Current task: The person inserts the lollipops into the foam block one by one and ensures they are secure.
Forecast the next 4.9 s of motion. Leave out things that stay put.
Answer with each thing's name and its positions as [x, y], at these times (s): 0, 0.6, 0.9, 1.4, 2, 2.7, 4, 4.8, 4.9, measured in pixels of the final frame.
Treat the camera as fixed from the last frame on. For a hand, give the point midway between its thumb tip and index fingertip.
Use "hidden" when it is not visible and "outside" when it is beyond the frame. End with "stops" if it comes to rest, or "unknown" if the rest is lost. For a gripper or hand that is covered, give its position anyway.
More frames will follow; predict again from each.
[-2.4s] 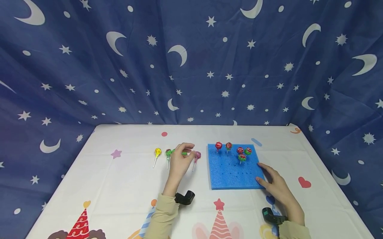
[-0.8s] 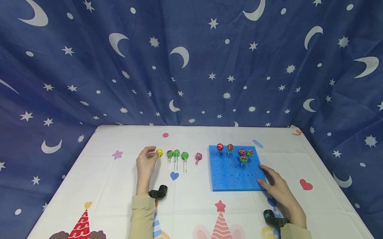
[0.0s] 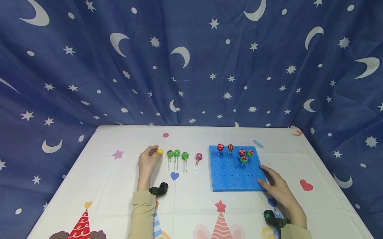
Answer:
yellow lollipop: [160, 152] [159, 152] [159, 152] [161, 153] [163, 151] [171, 151] [191, 155] [209, 156] [211, 156]
left hand: [159, 150] [159, 151] [159, 152] [162, 152] [163, 150] [171, 150] [191, 155] [209, 156] [211, 156]

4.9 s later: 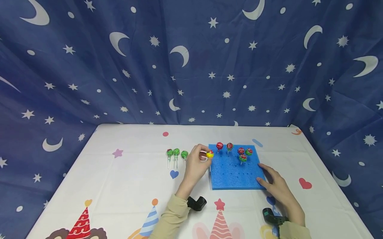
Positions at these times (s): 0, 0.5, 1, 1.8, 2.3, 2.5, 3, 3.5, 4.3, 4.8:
yellow lollipop: [210, 155] [217, 154] [224, 154] [230, 154] [230, 156] [230, 156] [232, 157] [232, 158] stops
left hand: [210, 154] [218, 153] [225, 154] [230, 153] [231, 155] [232, 155] [233, 156] [233, 158] [233, 158] [226, 158]

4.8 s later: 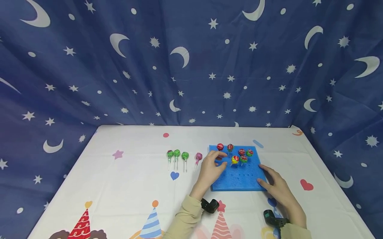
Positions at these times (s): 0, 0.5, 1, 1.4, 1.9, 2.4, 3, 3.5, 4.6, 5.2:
left hand: [227, 159] [219, 157] [214, 154] [204, 151] [189, 147] [175, 145] [165, 148] [166, 150] [169, 153] [165, 150]

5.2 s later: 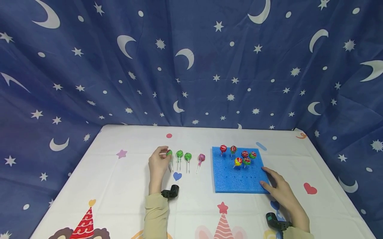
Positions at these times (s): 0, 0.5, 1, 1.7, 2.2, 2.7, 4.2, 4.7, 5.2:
green lollipop: [169, 153] [169, 148] [175, 146] [189, 147] [199, 149] [208, 153] [223, 156] [225, 157] [226, 158]
left hand: [168, 151] [168, 147] [175, 145] [190, 146] [200, 149] [209, 152] [224, 156] stops

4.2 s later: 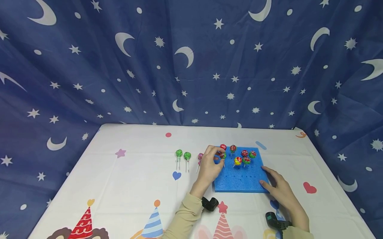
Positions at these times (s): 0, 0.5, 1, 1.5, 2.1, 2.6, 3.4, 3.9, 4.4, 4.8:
left hand: [224, 155] [226, 157] [226, 156] [227, 156] [227, 158] [226, 159] [226, 158] [222, 156] [213, 152] [203, 149]

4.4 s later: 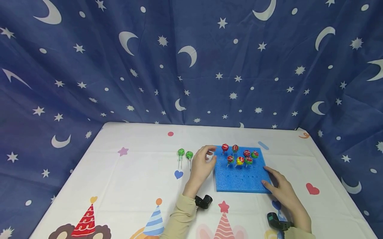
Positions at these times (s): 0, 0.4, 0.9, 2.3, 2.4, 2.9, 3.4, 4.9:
left hand: [215, 152] [205, 148] [193, 146] [180, 148] stops

